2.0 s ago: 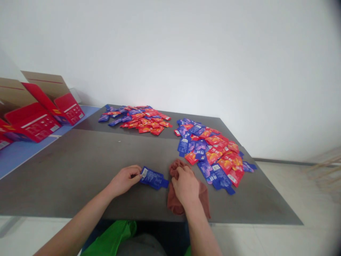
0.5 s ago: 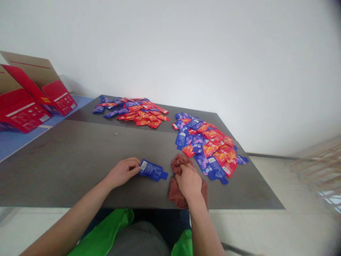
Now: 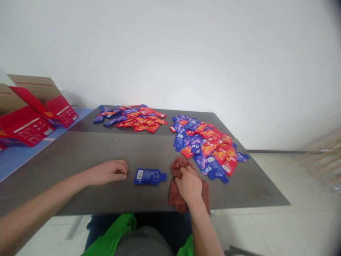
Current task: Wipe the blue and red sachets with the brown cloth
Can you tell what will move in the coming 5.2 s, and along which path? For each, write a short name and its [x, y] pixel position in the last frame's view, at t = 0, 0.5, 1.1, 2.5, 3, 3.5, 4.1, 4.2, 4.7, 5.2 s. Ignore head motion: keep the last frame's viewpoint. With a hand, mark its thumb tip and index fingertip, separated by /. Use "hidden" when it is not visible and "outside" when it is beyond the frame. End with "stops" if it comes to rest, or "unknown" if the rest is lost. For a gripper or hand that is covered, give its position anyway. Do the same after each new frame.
brown cloth: [179, 187] [179, 186] [179, 187] [155, 174] [161, 175] [159, 179] [170, 169] [169, 171] [163, 171] [161, 171]
blue sachet: [149, 177] [150, 176] [152, 168] [146, 171] [149, 169] [148, 169] [151, 165] stops
left hand: [127, 177]/[123, 181] [137, 182]/[141, 175] [140, 172]/[142, 172] [144, 167]/[144, 173] stops
right hand: [179, 177]/[180, 173] [179, 177]/[180, 174] [180, 177]/[180, 174] [153, 163]/[152, 161] [157, 165]/[157, 164] [157, 166]/[157, 167] [169, 157]/[168, 159] [166, 158]/[165, 159] [159, 158]/[158, 158] [157, 157]/[157, 157]

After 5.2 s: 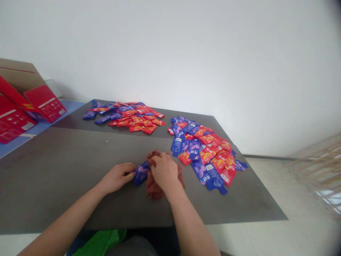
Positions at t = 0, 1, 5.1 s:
blue sachet: [103, 120] [103, 120] [99, 128]
left hand: [136, 172]/[134, 179] [136, 173]/[135, 179] [98, 135]/[98, 140]

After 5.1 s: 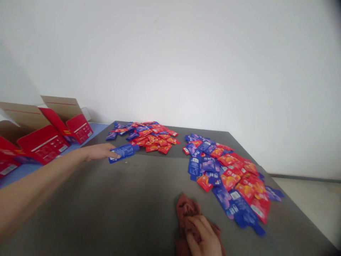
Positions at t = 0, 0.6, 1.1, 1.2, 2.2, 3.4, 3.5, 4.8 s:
brown cloth: hidden [167, 222] [160, 221] [165, 214] [162, 225] [187, 218] [193, 220] [183, 229]
blue sachet: [124, 151] [154, 210] [178, 186] [155, 198] hidden [166, 209] [167, 212] [165, 214]
left hand: [121, 158]/[120, 161] [163, 208]/[168, 201] [162, 209]/[165, 202] [161, 207]/[164, 203] [161, 210]/[161, 210] [160, 207]/[161, 209] stops

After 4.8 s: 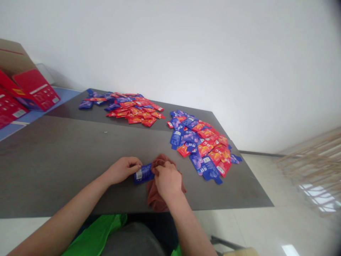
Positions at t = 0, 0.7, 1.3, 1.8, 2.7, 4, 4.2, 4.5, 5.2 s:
brown cloth: [159, 184] [174, 180] [174, 187] [173, 188] [166, 184] [166, 170] [155, 172] [172, 170] [159, 171]
blue sachet: [144, 174] [148, 173] [147, 175] [148, 174] [144, 162] [152, 162] [154, 161] [157, 159] [152, 158]
left hand: [141, 168]/[140, 172] [141, 168]/[140, 172] [123, 182]/[127, 180] [137, 190]/[141, 178] [142, 167]/[138, 168] [143, 165]/[137, 172] [143, 165]/[136, 172] [149, 163]/[140, 169] [147, 164]/[143, 168]
right hand: [155, 171]/[156, 172] [174, 163]/[175, 166] [176, 173]/[176, 174] [176, 173]/[176, 174] [166, 171]/[163, 165] [163, 156]/[163, 156] [146, 163]/[147, 163] [170, 156]/[170, 157] [152, 161]/[152, 161]

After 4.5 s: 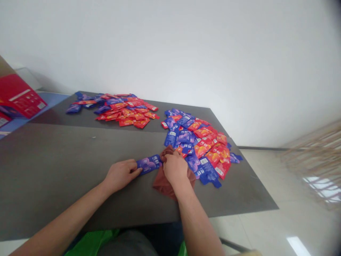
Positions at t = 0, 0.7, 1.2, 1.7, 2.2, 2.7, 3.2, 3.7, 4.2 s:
brown cloth: [166, 175] [152, 177] [154, 175] [151, 175] [160, 171] [155, 174] [166, 175] [163, 172] [163, 175]
blue sachet: [149, 164] [144, 164] [140, 164] [143, 163] [146, 162] [144, 162] [152, 161] [181, 151] [181, 151]
right hand: [164, 160]/[164, 161] [143, 167]/[144, 167] [148, 166]/[147, 165] [145, 166]/[145, 165] [156, 159]/[156, 160] [152, 161]/[152, 161] [163, 157]/[165, 157] stops

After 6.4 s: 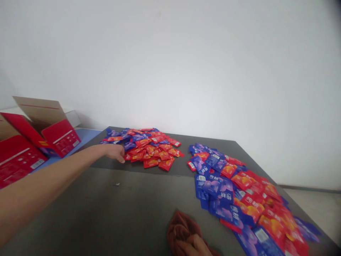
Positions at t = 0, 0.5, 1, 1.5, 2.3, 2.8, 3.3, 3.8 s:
brown cloth: hidden hidden [192, 255] outside outside [185, 252] [189, 255] [193, 255]
red sachet: [133, 155] [134, 155] [130, 167] [152, 255] outside [162, 252] [164, 255] [165, 252]
left hand: [124, 162]/[118, 161] [129, 160]/[129, 158] [124, 169]/[116, 175] [151, 245]/outside [153, 247]/outside [153, 246]/outside [153, 246]/outside [153, 246]/outside

